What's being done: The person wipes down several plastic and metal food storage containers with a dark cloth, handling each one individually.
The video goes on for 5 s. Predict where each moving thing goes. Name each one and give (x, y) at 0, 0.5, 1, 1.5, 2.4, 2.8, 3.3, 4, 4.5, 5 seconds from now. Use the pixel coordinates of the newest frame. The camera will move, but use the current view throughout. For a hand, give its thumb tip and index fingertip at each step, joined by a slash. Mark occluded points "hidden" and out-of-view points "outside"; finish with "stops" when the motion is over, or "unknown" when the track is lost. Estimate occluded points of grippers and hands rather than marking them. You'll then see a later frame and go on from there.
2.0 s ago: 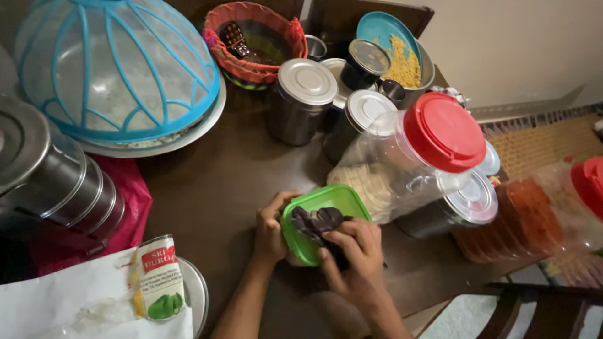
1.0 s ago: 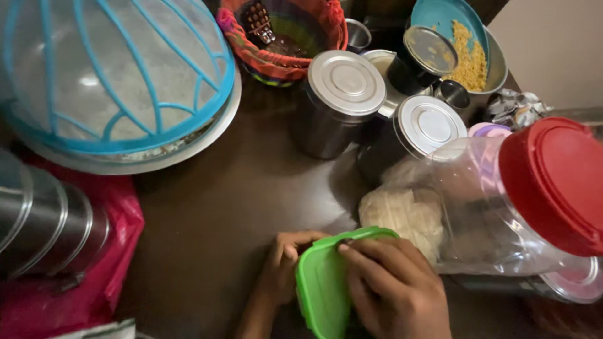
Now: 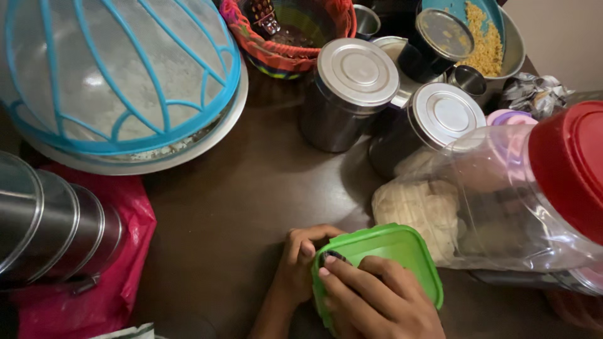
clear container with green lid: (372, 273) (359, 262) (369, 257) (373, 288) (363, 266) (363, 269) (347, 262) (334, 252) (337, 255) (351, 263)
dark fringed cloth: (333, 259) (377, 332) outside outside outside outside outside outside outside outside
left hand: (303, 244)/(346, 242) (302, 222)/(341, 232) (296, 213)/(333, 235) (320, 303)/(325, 207) (335, 325)/(313, 201) (328, 329)/(316, 203) (333, 295)/(315, 203) (314, 285)/(285, 197) (313, 285)/(286, 201) (310, 325)/(294, 205)
right hand: (341, 300)/(327, 272) (393, 270)/(388, 247) (360, 321)/(348, 303) (424, 281)/(415, 268) (344, 309)/(341, 273) (357, 328)/(337, 319) (371, 280)/(371, 235) (395, 286)/(362, 244) (401, 298)/(393, 265) (337, 330)/(317, 310)

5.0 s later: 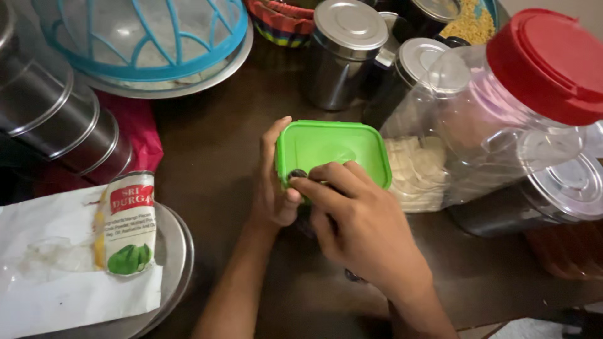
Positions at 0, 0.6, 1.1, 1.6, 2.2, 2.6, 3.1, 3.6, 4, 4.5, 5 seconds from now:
clear container with green lid: (332, 160) (326, 166) (340, 168) (330, 168) (323, 164) (331, 156) (328, 157) (321, 154) (309, 147) (293, 140) (297, 145)
dark fringed cloth: (316, 224) (362, 239) (399, 191) (361, 231) (355, 236) (314, 170) (381, 223) (365, 218) (353, 223) (316, 169) (379, 199)
left hand: (291, 197)/(283, 120) (300, 182)/(290, 120) (299, 196)/(301, 124) (298, 191)/(292, 122) (313, 208)/(284, 122) (309, 204)/(283, 120) (310, 190)/(282, 119) (307, 182)/(275, 115) (289, 170)/(261, 112) (266, 149)/(228, 104) (285, 168)/(242, 105)
right hand: (317, 206)/(298, 184) (369, 154)/(357, 133) (328, 205)/(304, 177) (351, 164)/(359, 117) (330, 167)/(326, 128) (315, 192)/(305, 163) (356, 151)/(354, 135) (359, 149)/(367, 114) (358, 158)/(369, 123) (323, 174)/(325, 173) (336, 152)/(370, 107)

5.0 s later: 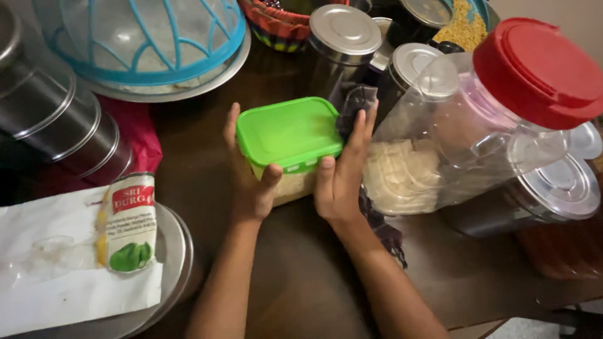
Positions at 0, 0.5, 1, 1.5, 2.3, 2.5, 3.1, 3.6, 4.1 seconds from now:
clear container with green lid: (289, 148) (286, 147) (290, 147) (284, 147) (288, 139) (289, 143) (292, 150) (296, 153) (302, 156)
dark fringed cloth: (367, 202) (365, 206) (374, 206) (364, 204) (336, 191) (347, 201) (333, 207) (338, 227) (333, 219)
left hand: (275, 170)/(236, 108) (274, 161)/(226, 106) (266, 155)/(235, 106) (255, 150)/(238, 106) (211, 168)/(233, 108) (215, 173)/(234, 108) (282, 155)/(240, 110) (288, 166)/(246, 115) (297, 176)/(259, 125)
right hand: (326, 155)/(360, 112) (320, 156)/(349, 120) (337, 156)/(365, 126) (301, 165)/(340, 120) (273, 191)/(255, 170) (278, 192)/(261, 179) (332, 165)/(332, 150) (300, 163)/(317, 135) (322, 163)/(360, 159)

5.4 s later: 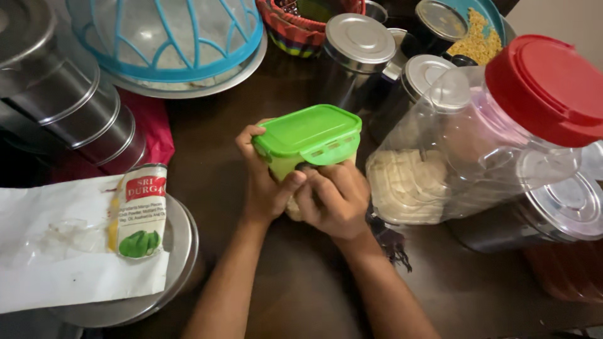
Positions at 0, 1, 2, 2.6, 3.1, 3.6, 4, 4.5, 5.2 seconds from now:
clear container with green lid: (307, 154) (308, 157) (287, 147) (297, 158) (293, 156) (302, 157) (288, 158) (290, 148) (289, 154)
dark fringed cloth: (380, 231) (346, 236) (352, 208) (382, 237) (379, 237) (373, 226) (344, 231) (364, 216) (369, 228)
left hand: (302, 179)/(262, 128) (311, 169)/(270, 131) (226, 157)/(243, 131) (284, 159)/(252, 135) (229, 157)/(251, 130) (268, 168)/(259, 129) (279, 153)/(242, 132) (272, 143)/(243, 123) (271, 146)/(248, 129)
right hand: (305, 172)/(307, 169) (336, 170)/(335, 166) (277, 189)/(275, 155) (332, 156)/(334, 150) (314, 163)/(316, 153) (288, 185)/(285, 176) (331, 156)/(332, 145) (290, 188)/(277, 172) (306, 173)/(294, 150)

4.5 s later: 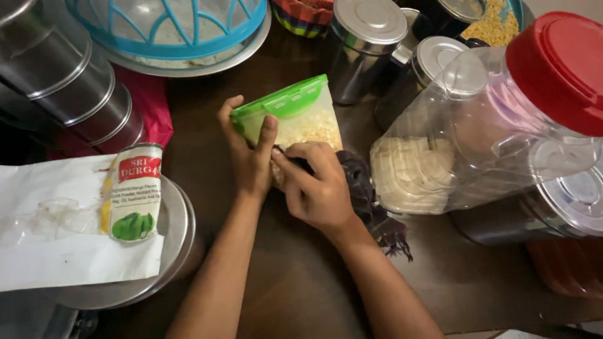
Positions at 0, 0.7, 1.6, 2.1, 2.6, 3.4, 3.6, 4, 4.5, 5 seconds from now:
clear container with green lid: (290, 127) (289, 134) (297, 138) (288, 132) (280, 131) (291, 138) (288, 136) (287, 129) (288, 142) (289, 146)
dark fringed cloth: (366, 200) (371, 212) (350, 237) (334, 206) (380, 222) (382, 223) (375, 217) (359, 207) (329, 206) (337, 213)
left hand: (271, 121)/(241, 100) (271, 124)/(247, 106) (272, 126)/(245, 101) (282, 126)/(231, 108) (265, 123)/(223, 112) (287, 132)/(246, 108) (269, 127)/(243, 111) (246, 122)/(227, 113) (266, 132)/(235, 110) (250, 134)/(248, 103)
right hand: (290, 169)/(276, 151) (306, 154)/(294, 128) (311, 201)/(287, 198) (341, 131)/(334, 114) (326, 149)/(326, 140) (331, 139)/(326, 110) (312, 148)/(318, 112) (273, 180)/(255, 158) (337, 138)/(330, 126) (348, 143)/(336, 121)

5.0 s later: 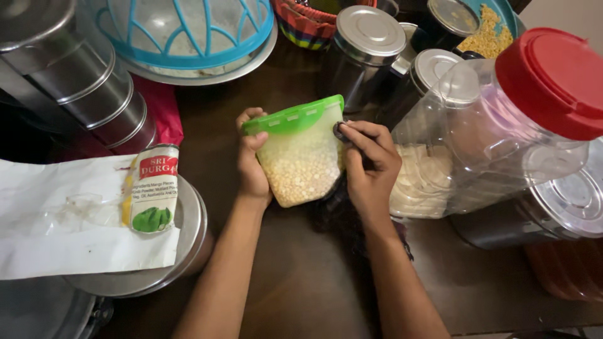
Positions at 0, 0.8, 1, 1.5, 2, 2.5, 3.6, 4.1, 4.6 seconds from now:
clear container with green lid: (298, 151) (303, 154) (295, 146) (284, 136) (303, 148) (309, 153) (308, 151) (283, 137) (280, 130)
dark fringed cloth: (343, 215) (338, 220) (332, 218) (331, 217) (346, 227) (351, 232) (346, 231) (382, 228) (339, 219)
left hand: (261, 138)/(260, 109) (254, 117)/(271, 107) (240, 117)/(260, 108) (224, 120)/(242, 108) (250, 127)/(264, 110) (262, 129)/(272, 110) (259, 128)/(268, 109) (227, 125)/(244, 112) (220, 124)/(228, 110)
right hand: (354, 148)/(343, 127) (350, 145)/(340, 127) (334, 149)/(327, 140) (322, 160)/(323, 161) (344, 152)/(332, 131) (348, 154)/(335, 132) (346, 135)/(352, 121) (314, 148)/(313, 137) (330, 171)/(325, 158)

